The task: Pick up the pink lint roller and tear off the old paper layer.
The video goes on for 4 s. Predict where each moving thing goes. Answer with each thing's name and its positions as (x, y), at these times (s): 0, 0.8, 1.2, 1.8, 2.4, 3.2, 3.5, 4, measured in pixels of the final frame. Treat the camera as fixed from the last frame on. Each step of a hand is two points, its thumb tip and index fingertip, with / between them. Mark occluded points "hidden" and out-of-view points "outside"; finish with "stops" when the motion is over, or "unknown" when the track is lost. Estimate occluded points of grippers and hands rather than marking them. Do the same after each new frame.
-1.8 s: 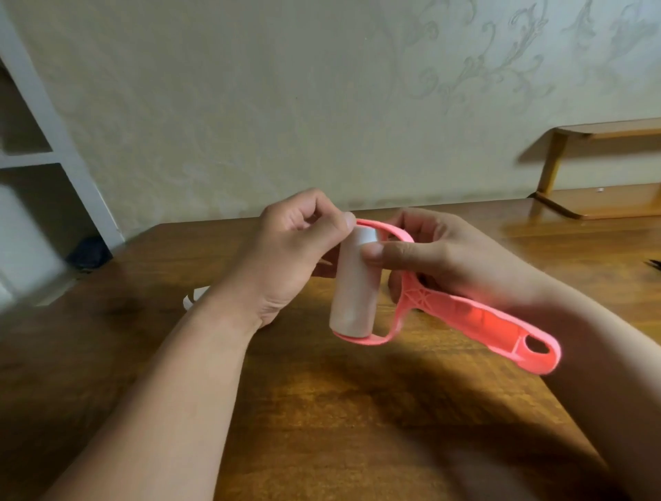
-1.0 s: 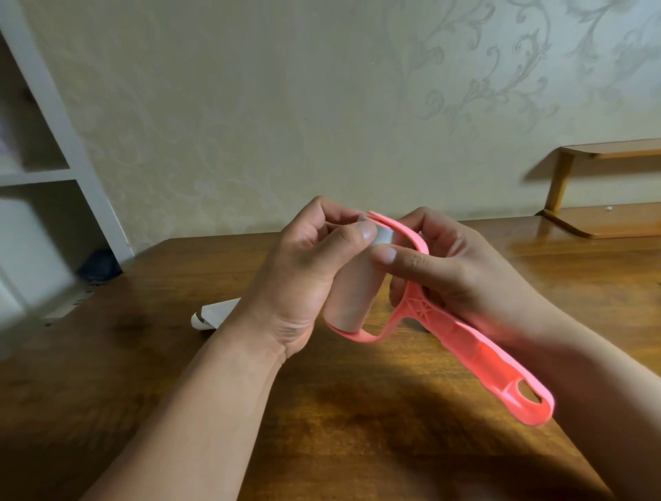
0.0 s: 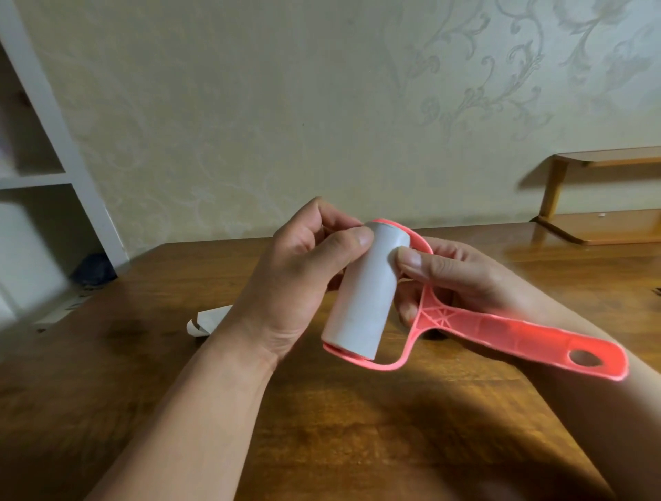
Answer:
pink lint roller: (430, 312) (394, 221) (457, 225) (461, 226) (466, 224) (449, 236) (442, 240) (449, 232)
left hand: (362, 238)/(358, 240) (350, 222)/(348, 217) (401, 239)/(370, 220) (364, 224)/(361, 232) (361, 223)/(366, 224) (364, 235)/(359, 245) (341, 240)/(353, 250) (402, 232)/(402, 221)
right hand: (404, 257)/(373, 265) (399, 273)/(364, 237) (416, 224)/(374, 228) (415, 223)/(377, 239) (422, 224)/(382, 249) (397, 240)/(383, 247) (394, 239)/(376, 246) (411, 234)/(374, 259)

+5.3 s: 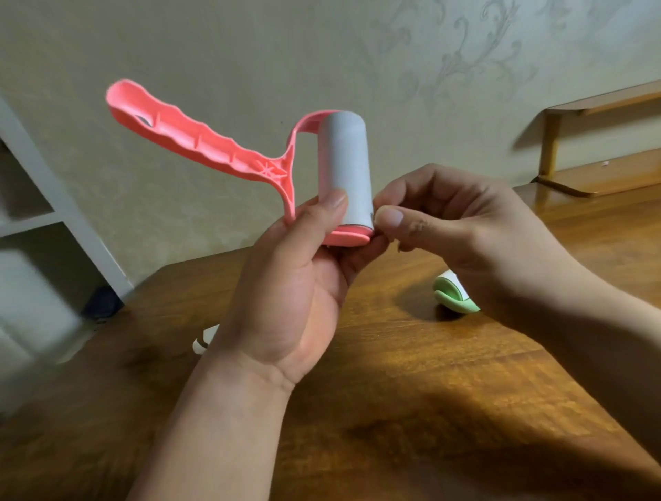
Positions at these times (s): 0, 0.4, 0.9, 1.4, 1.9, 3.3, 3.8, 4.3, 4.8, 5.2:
pink lint roller: (279, 170) (274, 156) (282, 159) (266, 169) (269, 184) (291, 201) (284, 194) (259, 186) (268, 187) (267, 183)
left hand: (335, 204)/(370, 191) (322, 198)/(348, 185) (328, 203)/(348, 195) (336, 201)/(356, 172) (348, 207)/(371, 185) (355, 215)/(358, 168) (355, 221)/(361, 176) (321, 200)/(343, 185) (336, 206)/(352, 198) (329, 202)/(351, 197)
right hand: (392, 222)/(383, 218) (384, 224)/(384, 228) (375, 230)/(374, 244) (377, 221)/(374, 234) (377, 230)/(378, 252) (368, 249)/(378, 256) (401, 240)/(417, 248) (377, 223)/(379, 223) (381, 230)/(382, 240) (374, 226)/(382, 237)

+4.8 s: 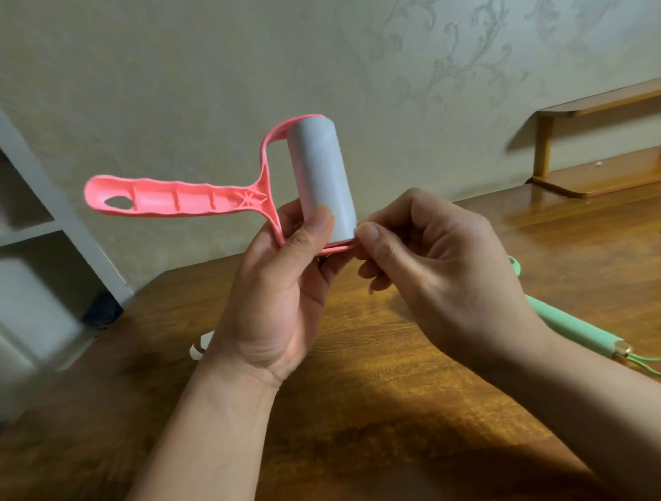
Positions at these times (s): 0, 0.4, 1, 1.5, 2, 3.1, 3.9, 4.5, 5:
pink lint roller: (258, 196) (257, 193) (249, 189) (243, 182) (275, 179) (265, 212) (290, 233) (285, 241) (282, 227)
thin white lint roller sheet: hidden hidden hidden hidden hidden (352, 245) (356, 244) (365, 234) (371, 254)
left hand: (324, 214)/(341, 205) (318, 210)/(341, 204) (307, 206)/(344, 202) (305, 214)/(330, 194) (329, 226)/(333, 189) (305, 220)/(329, 220) (324, 213)/(345, 220) (325, 216)/(348, 226) (345, 225)/(328, 235)
right hand: (370, 236)/(371, 245) (362, 233)/(370, 243) (371, 228)/(367, 239) (357, 246)/(357, 239) (358, 258)/(362, 264) (385, 225)/(368, 252) (370, 238)/(387, 260) (391, 226)/(394, 240) (364, 222)/(372, 231)

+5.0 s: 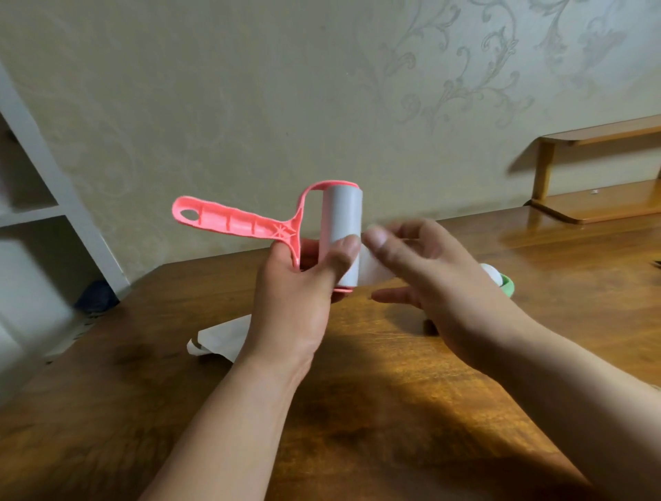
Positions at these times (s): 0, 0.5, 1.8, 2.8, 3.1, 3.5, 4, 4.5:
pink lint roller: (290, 231) (305, 239) (312, 232) (308, 227) (306, 230) (330, 239) (320, 234) (315, 235)
thin white lint roller sheet: (374, 264) (379, 260) (384, 264) (398, 236) (397, 243) (406, 271) (408, 248) (407, 238)
left hand: (351, 235)/(333, 242) (354, 236)/(353, 242) (346, 231)/(345, 235) (319, 224)/(342, 230) (332, 233)/(346, 234) (375, 239)/(363, 240) (335, 228)/(360, 231) (339, 233)/(358, 235)
right hand: (371, 234)/(376, 241) (371, 255)/(381, 269) (373, 245)/(388, 268) (408, 239)/(430, 244) (405, 243)/(391, 233) (383, 239)/(385, 250) (399, 233)/(406, 244) (413, 228)/(414, 241)

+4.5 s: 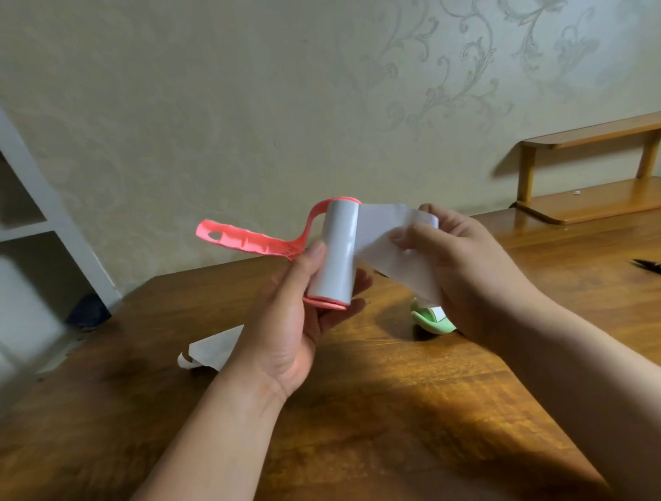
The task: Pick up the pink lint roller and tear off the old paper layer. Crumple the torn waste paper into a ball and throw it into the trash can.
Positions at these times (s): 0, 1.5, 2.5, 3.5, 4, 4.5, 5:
pink lint roller: (296, 248) (264, 238) (332, 299) (346, 348) stops
thin white lint roller sheet: (390, 246) (397, 232) (426, 242) (374, 283) (284, 316) (232, 355) (200, 322)
curled white paper sheet: (214, 349) (214, 349) (214, 349) (214, 349) (214, 349) (208, 383) (165, 341)
left hand: (323, 243)/(343, 244) (282, 235)/(324, 240) (321, 302)/(336, 270) (355, 269)/(357, 256) (240, 298)/(226, 337) (221, 346)/(204, 358) (170, 322)/(196, 310)
right hand: (396, 236)/(398, 248) (417, 234)/(416, 242) (428, 231)/(421, 236) (381, 274)/(350, 268) (305, 297)/(320, 310) (246, 349)/(246, 341) (199, 337)/(196, 334)

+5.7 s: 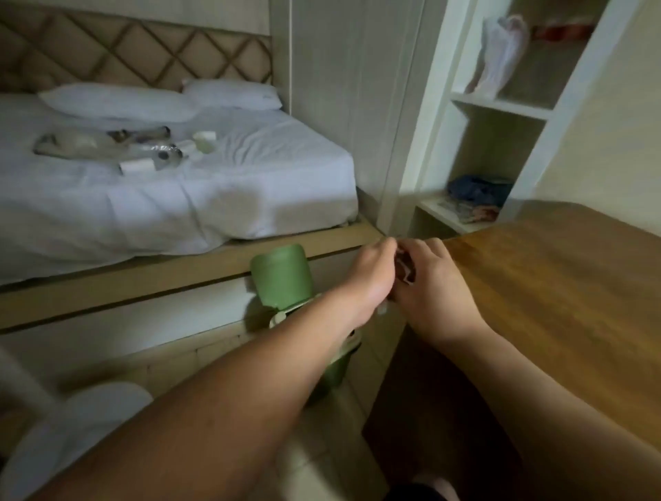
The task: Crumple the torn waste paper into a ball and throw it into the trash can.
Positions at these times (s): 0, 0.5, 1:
thin white lint roller sheet: (401, 269) (333, 303) hidden
curled white paper sheet: (401, 271) (330, 302) hidden
left hand: (386, 241)/(402, 256) (333, 302)/(338, 304) (302, 318)/(298, 310)
right hand: (389, 278)/(395, 236) (337, 311)/(334, 319) (337, 355)/(336, 358)

